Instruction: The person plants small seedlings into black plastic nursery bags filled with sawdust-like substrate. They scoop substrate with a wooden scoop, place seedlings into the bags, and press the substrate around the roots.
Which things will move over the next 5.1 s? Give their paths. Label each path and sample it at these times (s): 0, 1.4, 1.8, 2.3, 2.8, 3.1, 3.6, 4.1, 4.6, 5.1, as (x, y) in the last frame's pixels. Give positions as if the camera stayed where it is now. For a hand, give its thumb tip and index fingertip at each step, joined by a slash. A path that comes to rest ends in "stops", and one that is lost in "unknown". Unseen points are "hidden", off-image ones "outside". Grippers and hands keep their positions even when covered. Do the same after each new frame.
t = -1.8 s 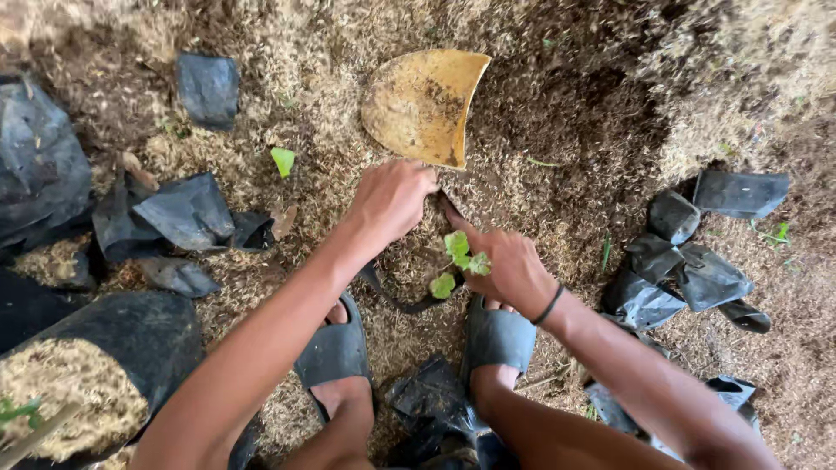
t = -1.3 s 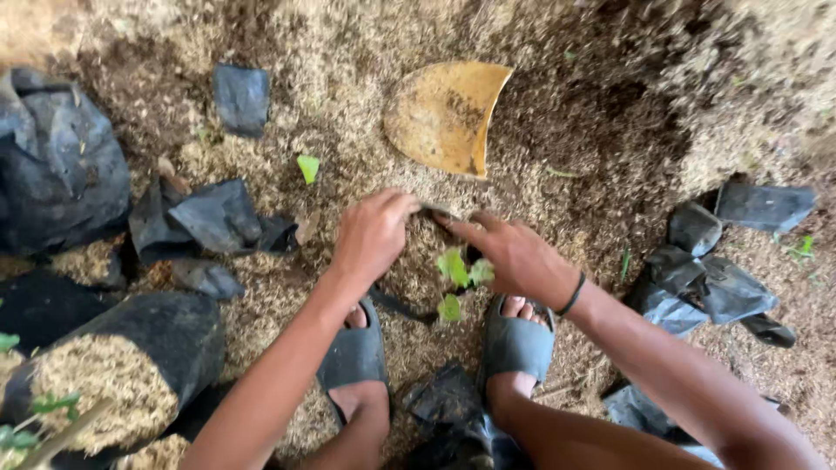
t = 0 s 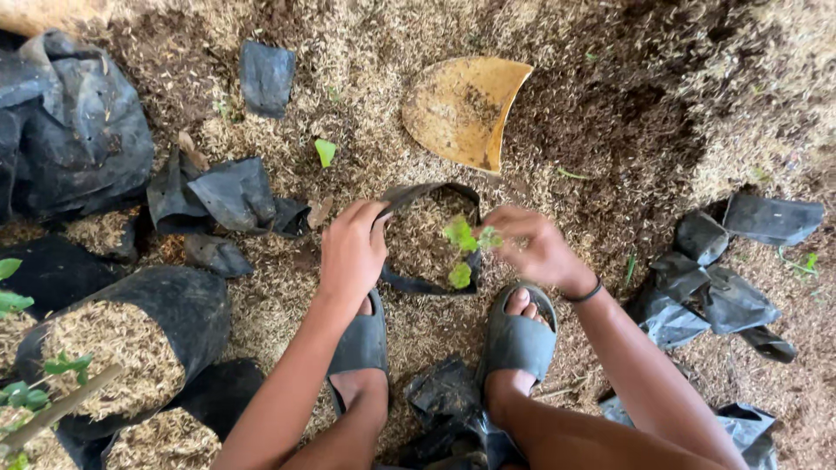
black nursery bag with seedling: (430, 239) (354, 248) (384, 243) (407, 256) (411, 253) (408, 247) (394, 254) (500, 184) (505, 157) (505, 145)
yellow scoop: (464, 111) (430, 101) (528, 162) (467, 196) (486, 163) (555, 162) (519, 212) stops
left hand: (384, 217)/(387, 205) (289, 281)/(304, 282) (315, 248)/(320, 244) (356, 235)/(347, 211) (366, 238)/(361, 197) (404, 278)/(399, 243) (347, 263)/(339, 274) (431, 179)/(428, 191) (451, 166)/(440, 173) (492, 113)/(506, 79)
right hand: (486, 233)/(487, 226) (428, 124)/(462, 96) (543, 191)/(549, 127) (491, 251)/(493, 136) (519, 211)/(530, 109) (564, 190)/(589, 167) (453, 236)/(458, 238) (566, 204)/(568, 218) (554, 188)/(556, 186) (525, 149)/(501, 117)

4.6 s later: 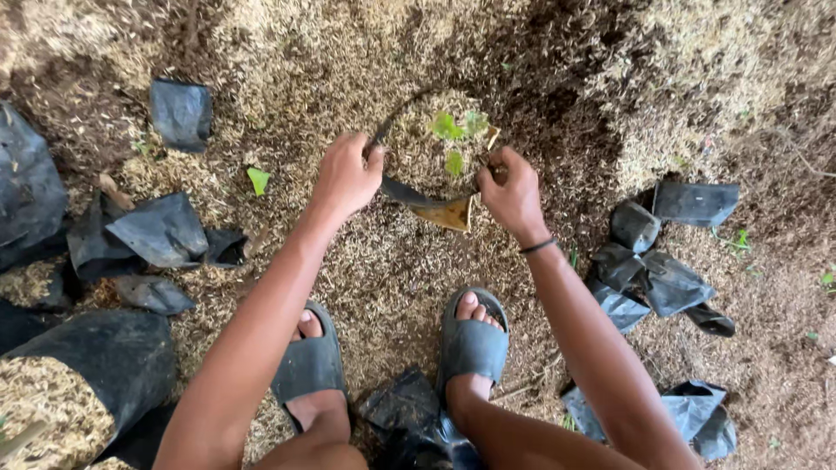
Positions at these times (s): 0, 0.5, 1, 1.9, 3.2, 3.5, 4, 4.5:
black nursery bag with seedling: (435, 146) (430, 134) (435, 128) (428, 128) (256, 363) outside outside outside
left hand: (381, 157)/(373, 163) (415, 101)/(428, 64) (436, 183)/(426, 136) (387, 113)/(387, 153) (98, 437)/(139, 416) outside outside outside
right hand: (488, 177)/(491, 175) (452, 138)/(428, 105) (452, 187)/(460, 142) (484, 119)/(491, 150) (343, 288)/(408, 291) outside outside outside

